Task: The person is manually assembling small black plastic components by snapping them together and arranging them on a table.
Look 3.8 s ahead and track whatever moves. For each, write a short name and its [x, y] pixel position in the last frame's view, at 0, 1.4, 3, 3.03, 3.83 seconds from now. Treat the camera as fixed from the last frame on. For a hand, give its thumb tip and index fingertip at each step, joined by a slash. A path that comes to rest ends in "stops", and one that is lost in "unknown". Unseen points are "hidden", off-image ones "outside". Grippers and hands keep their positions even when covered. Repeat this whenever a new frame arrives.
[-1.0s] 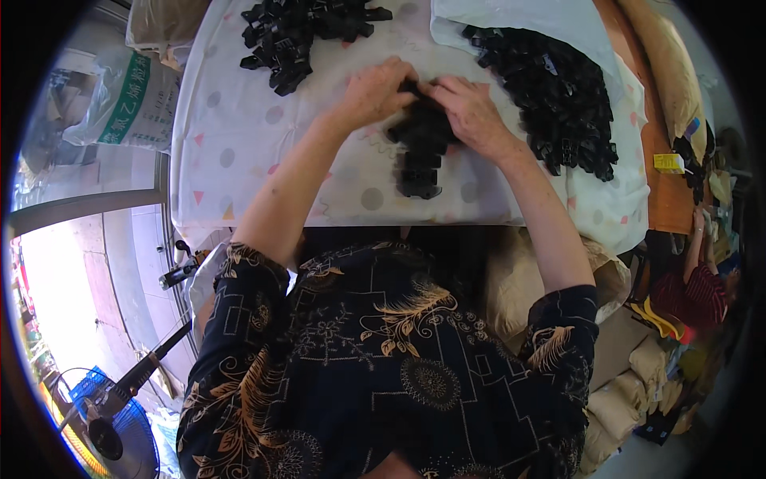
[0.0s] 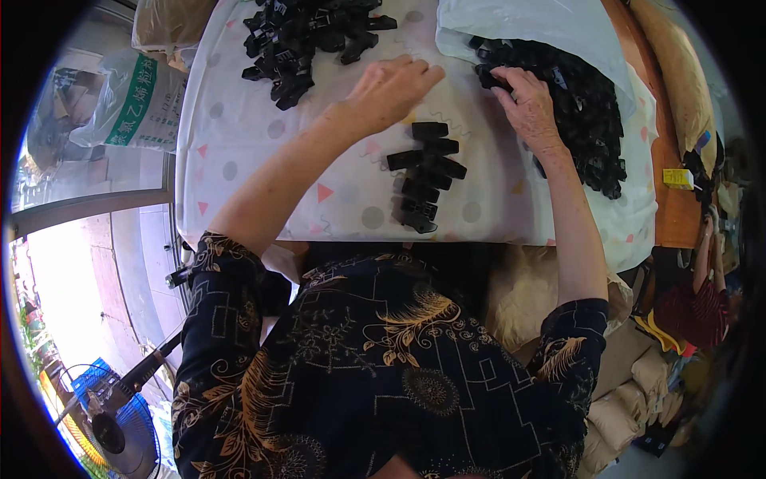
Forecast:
black plastic buckle piece: [491, 77] [448, 94] [436, 111] stops
left hand: [407, 91]/[426, 76] [419, 116]/[419, 94] [384, 64]/[403, 57] [384, 64]/[402, 58] [400, 91]/[395, 73]
right hand: [496, 90]/[494, 72] [468, 110]/[456, 87] [486, 109]/[488, 95] [486, 110]/[489, 96] [498, 114]/[477, 94]

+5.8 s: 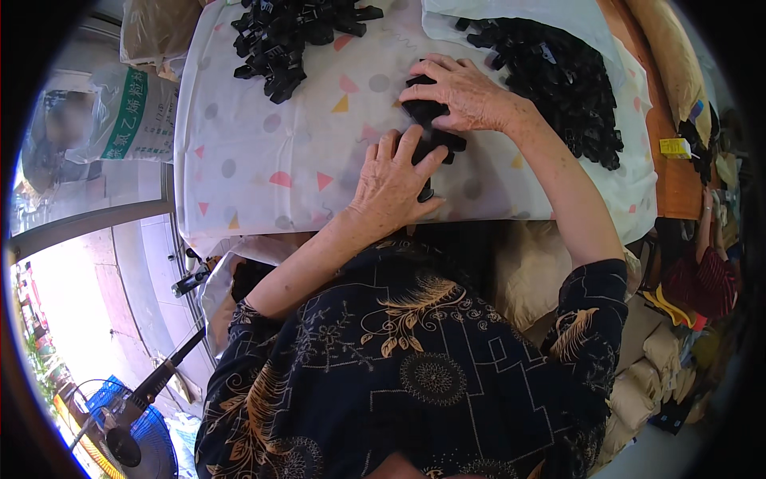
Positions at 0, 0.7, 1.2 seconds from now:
black plastic buckle: [425, 111] [474, 121] hidden
black plastic buckle: [449, 141] [434, 150] [434, 150]
black plastic buckle piece: [421, 83] [471, 104] [446, 111]
left hand: [436, 200]/[443, 153] [409, 166]/[419, 139] [427, 164]/[432, 142]
right hand: [443, 122]/[409, 96] [471, 133]/[464, 97] [459, 151]/[430, 112]

